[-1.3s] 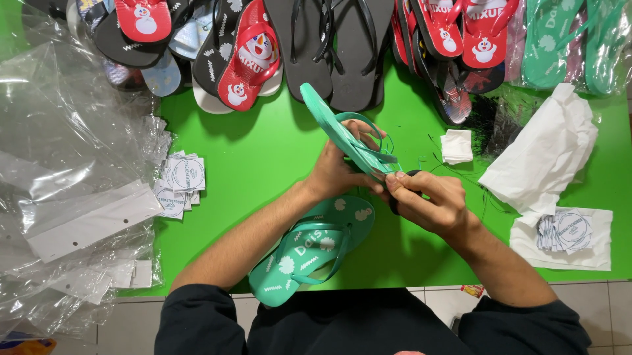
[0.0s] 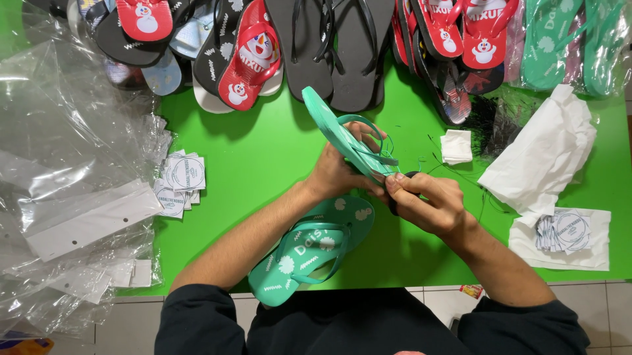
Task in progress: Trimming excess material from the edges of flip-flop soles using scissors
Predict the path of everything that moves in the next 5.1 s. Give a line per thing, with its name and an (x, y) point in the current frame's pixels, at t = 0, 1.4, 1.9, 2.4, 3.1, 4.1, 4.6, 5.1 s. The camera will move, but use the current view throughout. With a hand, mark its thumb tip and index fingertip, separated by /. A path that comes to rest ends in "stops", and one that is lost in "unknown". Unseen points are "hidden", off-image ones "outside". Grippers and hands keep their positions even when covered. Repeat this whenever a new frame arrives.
green Daisy flip-flop: (351, 143) (353, 145) (353, 145) (335, 134) (337, 145) (340, 149) (383, 144) (387, 150)
black-handled scissors: (393, 188) (392, 190) (392, 189) (392, 184) (408, 166) (429, 148) (468, 124) (466, 122)
left hand: (383, 192)/(362, 141) (386, 194)/(365, 143) (386, 195)/(364, 145) (378, 177)/(354, 132) (370, 179)/(357, 123) (365, 176)/(340, 122) (371, 150)/(369, 106) (365, 164)/(394, 158)
right hand: (396, 184)/(386, 187) (383, 181)/(388, 182) (379, 181)/(387, 182) (393, 185)/(385, 177) (394, 164)/(408, 151) (407, 152)/(432, 128) (452, 122)/(470, 116) (451, 117)/(471, 113)

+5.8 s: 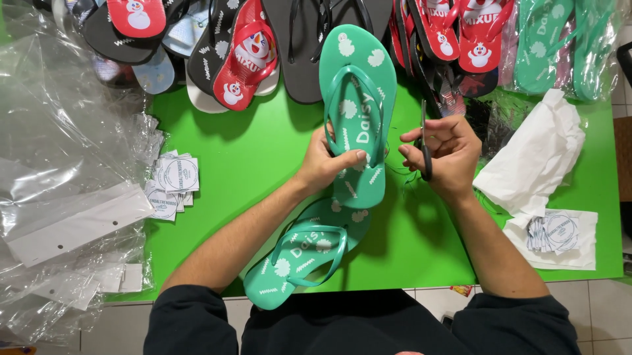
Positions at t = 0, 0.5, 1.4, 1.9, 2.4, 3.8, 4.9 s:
green Daisy flip-flop: (357, 116) (348, 113) (366, 127) (362, 129) (361, 167) (340, 148) (340, 149)
black-handled scissors: (425, 143) (409, 158) (425, 148) (405, 160) (431, 161) (408, 188) (407, 185)
left hand: (369, 153)/(357, 140) (361, 136)/(350, 134) (373, 161)/(361, 154) (361, 156)/(352, 144) (344, 180)/(365, 166) (364, 185)/(359, 117) (360, 185)/(358, 114)
right hand: (402, 148)/(428, 126) (388, 164)/(406, 139) (402, 160)/(427, 134) (391, 147)/(404, 141) (427, 139)/(426, 150) (394, 180)/(405, 177) (394, 185)/(397, 176)

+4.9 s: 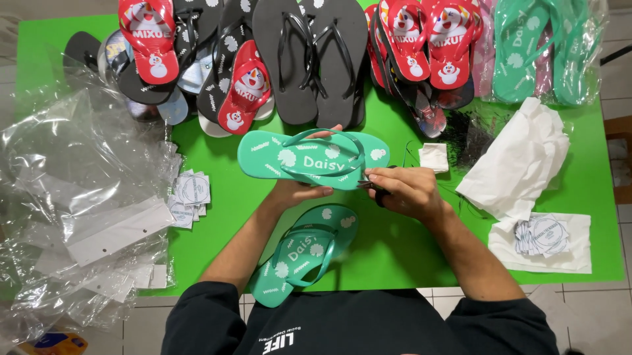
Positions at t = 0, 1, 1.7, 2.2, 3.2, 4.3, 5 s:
green Daisy flip-flop: (316, 159) (297, 143) stops
black-handled scissors: (377, 187) (378, 170) (373, 176) (369, 177) (367, 178) stops
left hand: (334, 189)/(330, 128) (318, 174)/(312, 121) (311, 171)/(313, 126) (320, 167)/(315, 128) (323, 170)/(315, 124) (318, 169)/(314, 130) (318, 169)/(313, 132)
right hand: (367, 187)/(368, 180) (381, 167)/(382, 172) (370, 170)/(372, 177) (367, 171)/(371, 179) (367, 172)/(372, 179) (364, 175)/(365, 181) (372, 177)/(367, 180)

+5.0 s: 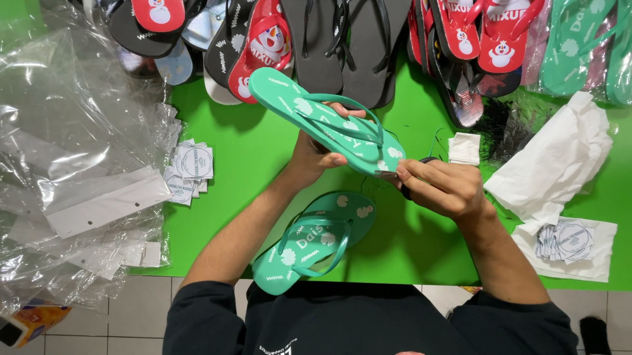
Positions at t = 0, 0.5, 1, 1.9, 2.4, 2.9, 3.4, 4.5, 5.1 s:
left hand: (347, 158)/(343, 115) (346, 159)/(345, 114) (346, 162)/(347, 115) (353, 165)/(344, 117) (363, 156)/(355, 124) (348, 165)/(343, 117) (355, 159)/(344, 117) stops

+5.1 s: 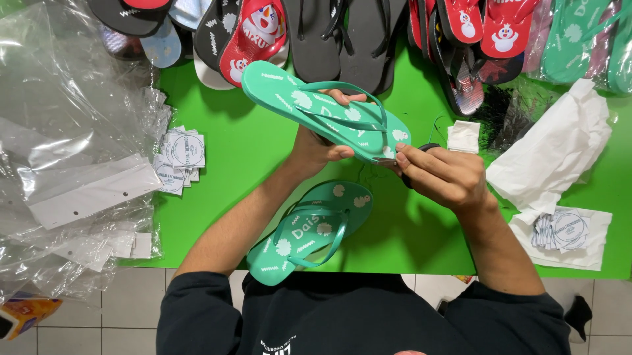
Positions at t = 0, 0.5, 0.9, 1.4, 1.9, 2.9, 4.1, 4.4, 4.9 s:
black-handled scissors: (400, 163) (400, 177) (402, 165) (399, 166) (397, 165) (404, 165) (404, 170) stops
left hand: (352, 152)/(343, 102) (346, 151)/(337, 100) (349, 140)/(337, 103) (357, 164)/(347, 109) (359, 160)/(348, 109) (365, 149)/(357, 107) (366, 150)/(356, 113) (358, 158)/(350, 106) (360, 159)/(349, 108)

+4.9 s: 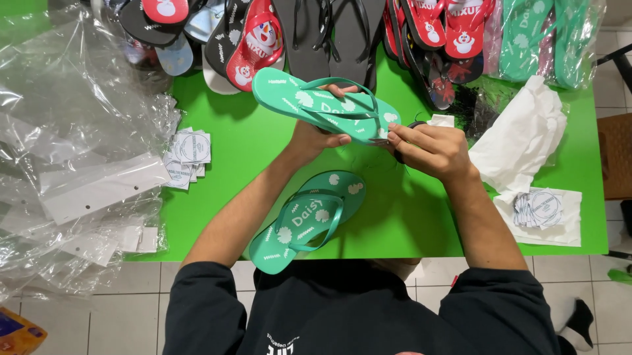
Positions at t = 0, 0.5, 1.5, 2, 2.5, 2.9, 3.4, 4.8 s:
green Daisy flip-flop: (327, 107) (328, 109) (323, 108) (351, 101) (359, 143) (342, 136) (334, 154) (355, 151)
black-handled scissors: (393, 143) (390, 143) (418, 130) (390, 153) (438, 111) (418, 133) (384, 160) (404, 154)
left hand: (353, 139)/(341, 96) (354, 144)/(343, 99) (321, 140)/(344, 91) (331, 112)/(333, 94) (332, 132)/(357, 125) (298, 117)/(297, 106) (293, 128)/(296, 116) unknown
right hand: (401, 137)/(393, 142) (395, 142)/(386, 141) (395, 129)/(420, 113) (373, 173)/(379, 145) (412, 117)/(431, 101) (400, 144)/(412, 115) (368, 169)/(363, 139) (388, 159)/(388, 142)

